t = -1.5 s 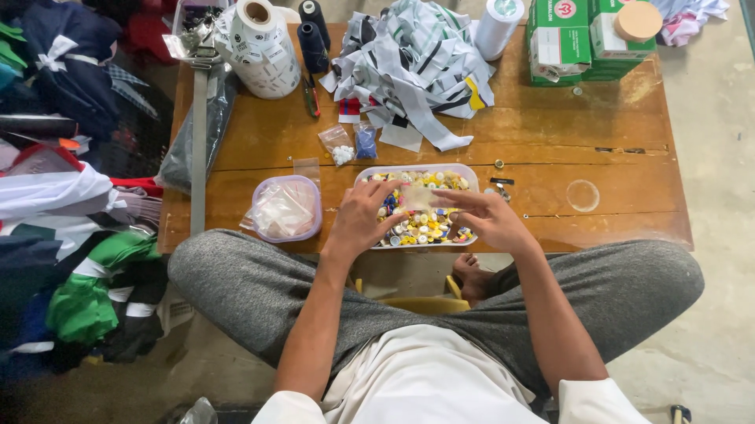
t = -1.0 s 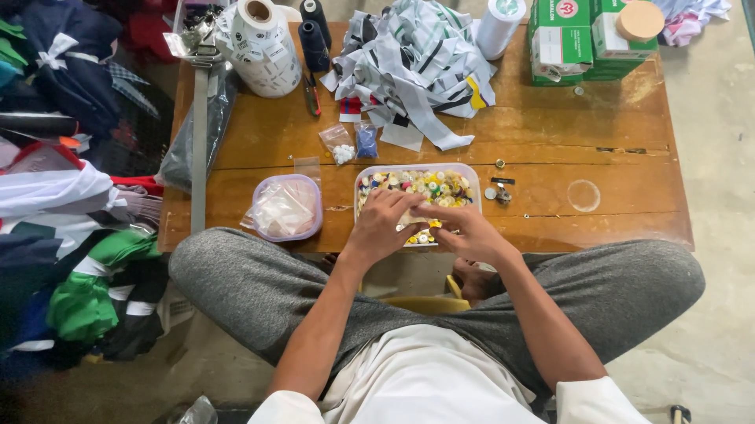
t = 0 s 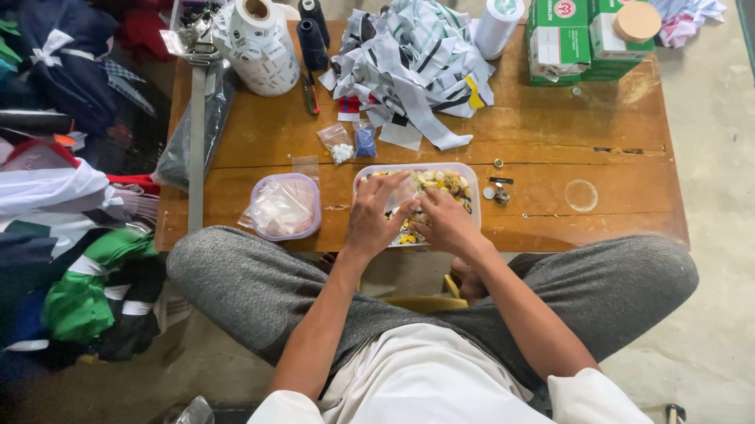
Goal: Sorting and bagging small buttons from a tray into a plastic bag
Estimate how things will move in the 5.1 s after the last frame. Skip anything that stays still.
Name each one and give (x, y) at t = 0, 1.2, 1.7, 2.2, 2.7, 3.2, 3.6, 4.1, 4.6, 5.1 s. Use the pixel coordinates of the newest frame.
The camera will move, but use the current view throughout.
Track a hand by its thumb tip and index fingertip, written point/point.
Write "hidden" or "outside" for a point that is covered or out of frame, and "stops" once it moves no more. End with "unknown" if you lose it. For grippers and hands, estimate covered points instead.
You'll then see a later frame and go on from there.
small blue button: hidden (438, 189) (435, 192) (432, 195) (429, 197) (426, 200) (427, 194) (421, 196) (419, 192) (417, 187)
left hand: (417, 204)/(409, 174) (415, 202)/(403, 176) (417, 204)/(406, 177) (418, 206)/(408, 179) (418, 206)/(408, 179) (418, 207)/(411, 186) (423, 215)/(417, 187) (424, 214)/(419, 186) (422, 211)/(415, 185) (408, 192)/(398, 165)
right hand: (415, 228)/(417, 201) (435, 188)/(430, 179) (427, 204)/(422, 194) (429, 203)/(424, 196) (433, 200)/(424, 189) (429, 203)/(423, 192) (431, 195)/(429, 185) (420, 201)/(423, 189) (417, 203)/(413, 198) (437, 194)/(432, 185)

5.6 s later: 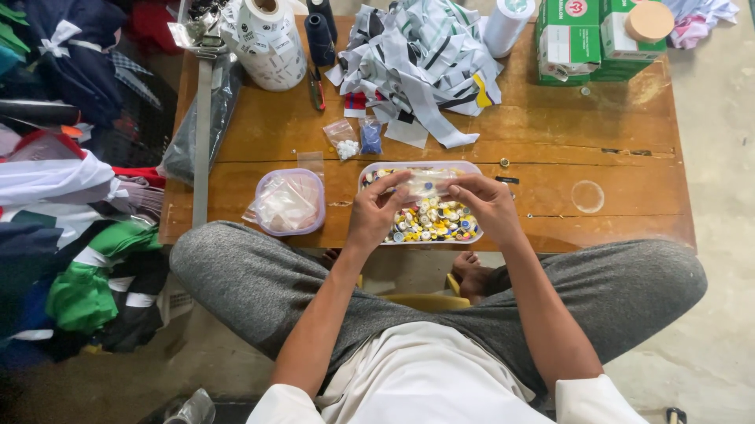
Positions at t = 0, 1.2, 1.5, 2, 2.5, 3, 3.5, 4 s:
small clear plastic bag: (428, 184) (413, 208) (418, 201) (417, 200) (414, 200) (410, 197) stops
left hand: (407, 189)/(408, 170) (426, 216)/(425, 192) (428, 213)/(423, 188) (429, 214)/(423, 184) (427, 211)/(421, 185) (423, 206)/(416, 181) stops
right hand: (450, 191)/(445, 183) (437, 210)/(422, 197) (444, 201)/(432, 184) (432, 215)/(434, 213) (434, 201)/(429, 186) (447, 181)/(437, 174) (447, 192)/(438, 175) (447, 201)/(435, 174)

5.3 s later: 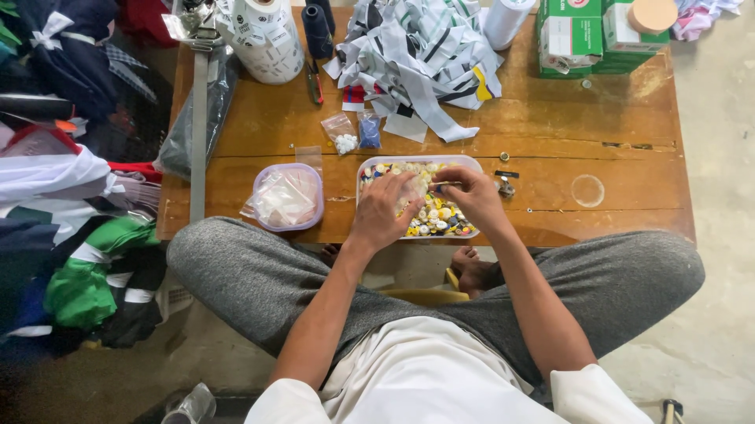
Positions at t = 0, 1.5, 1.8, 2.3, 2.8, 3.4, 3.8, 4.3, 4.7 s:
small clear plastic bag: (409, 191) (417, 194) (417, 198) (416, 200) (416, 202) (419, 198) (421, 180) (417, 203) (416, 205)
left hand: (422, 203)/(417, 176) (430, 204)/(423, 180) (434, 209)/(425, 180) (434, 207)/(427, 179) (434, 211)/(430, 184) (428, 211)/(428, 178) (415, 207)/(404, 169) (426, 215)/(430, 185) (429, 215)/(433, 186)
right hand: (440, 192)/(434, 176) (436, 186)/(439, 174) (432, 191)/(430, 182) (431, 196)/(427, 189) (428, 205)/(419, 194) (441, 199)/(430, 185) (445, 185)/(434, 171) (426, 211)/(413, 198) (427, 210)/(417, 196)

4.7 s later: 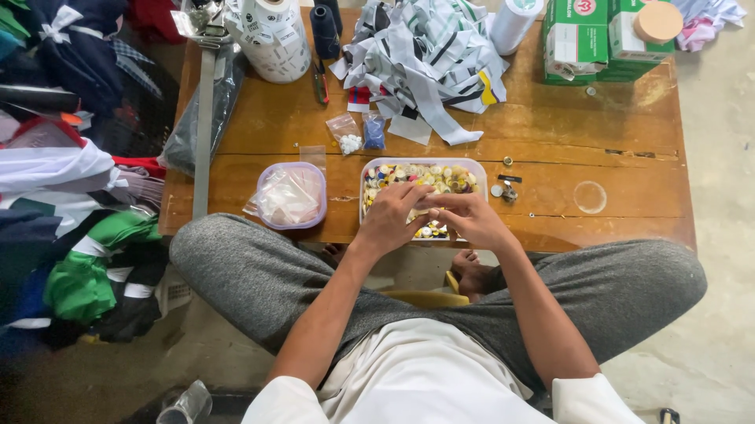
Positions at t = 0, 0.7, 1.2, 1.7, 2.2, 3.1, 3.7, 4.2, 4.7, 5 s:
small clear plastic bag: (420, 207) (413, 190) stops
left hand: (433, 218)/(437, 189) (425, 198)/(417, 175) stops
right hand: (430, 213)/(420, 198) (448, 197)/(444, 182) (440, 212)/(433, 200) (448, 187)/(440, 174) (442, 190)/(440, 176) (446, 223)/(448, 205) (449, 185)/(445, 171) (458, 191)/(448, 167) stops

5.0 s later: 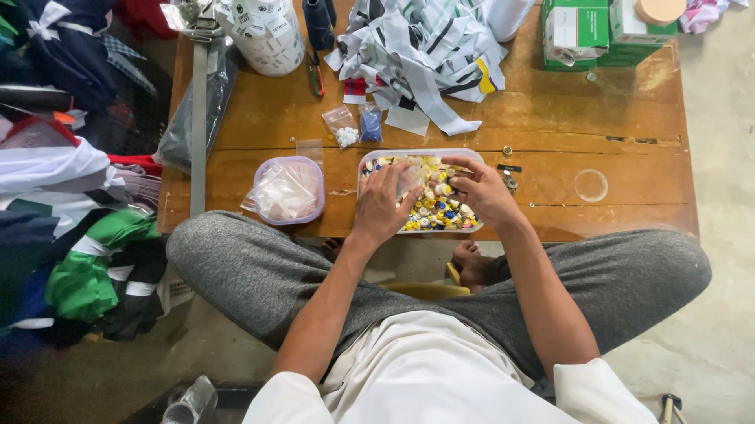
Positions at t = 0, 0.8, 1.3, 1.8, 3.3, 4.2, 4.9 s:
small clear plastic bag: (409, 179) (413, 183) (421, 197) (422, 196) (419, 187) (432, 182) (415, 187)
left hand: (423, 189)/(411, 165) (425, 191)/(414, 168) (435, 206)/(430, 180) (436, 206)/(429, 181) (431, 207)/(423, 177) (431, 207)/(424, 176) (433, 203)/(426, 167)
right hand: (454, 185)/(446, 159) (444, 186)/(440, 176) (445, 188)/(442, 180) (440, 183)/(437, 177) (438, 189)/(433, 179) (452, 174)/(448, 167) (426, 190)/(419, 184)

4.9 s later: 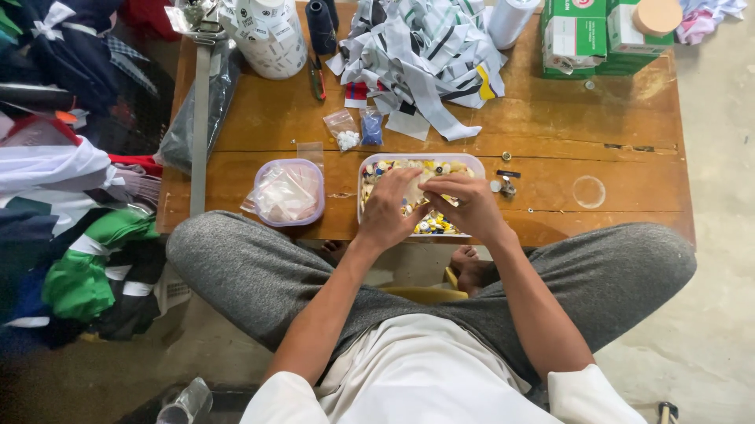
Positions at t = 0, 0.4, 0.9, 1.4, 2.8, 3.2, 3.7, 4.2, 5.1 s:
small clear plastic bag: (415, 191) (413, 194) (407, 185) (407, 184) (405, 183) (408, 185) (414, 191) (417, 191) (401, 184)
left hand: (432, 207)/(426, 171) (430, 202)/(422, 176) (423, 189)/(411, 168) (423, 191)/(411, 169) (419, 193)/(409, 173) (422, 194)/(410, 173) (428, 204)/(419, 181) (430, 203)/(420, 185) (417, 189)/(404, 162)
right hand: (426, 194)/(419, 187) (427, 197)/(418, 187) (434, 217)/(425, 194) (445, 177)/(439, 171) (441, 183)/(432, 165) (442, 206)/(438, 202) (438, 184)/(434, 172) (441, 180)/(439, 172) (443, 179)/(435, 173)

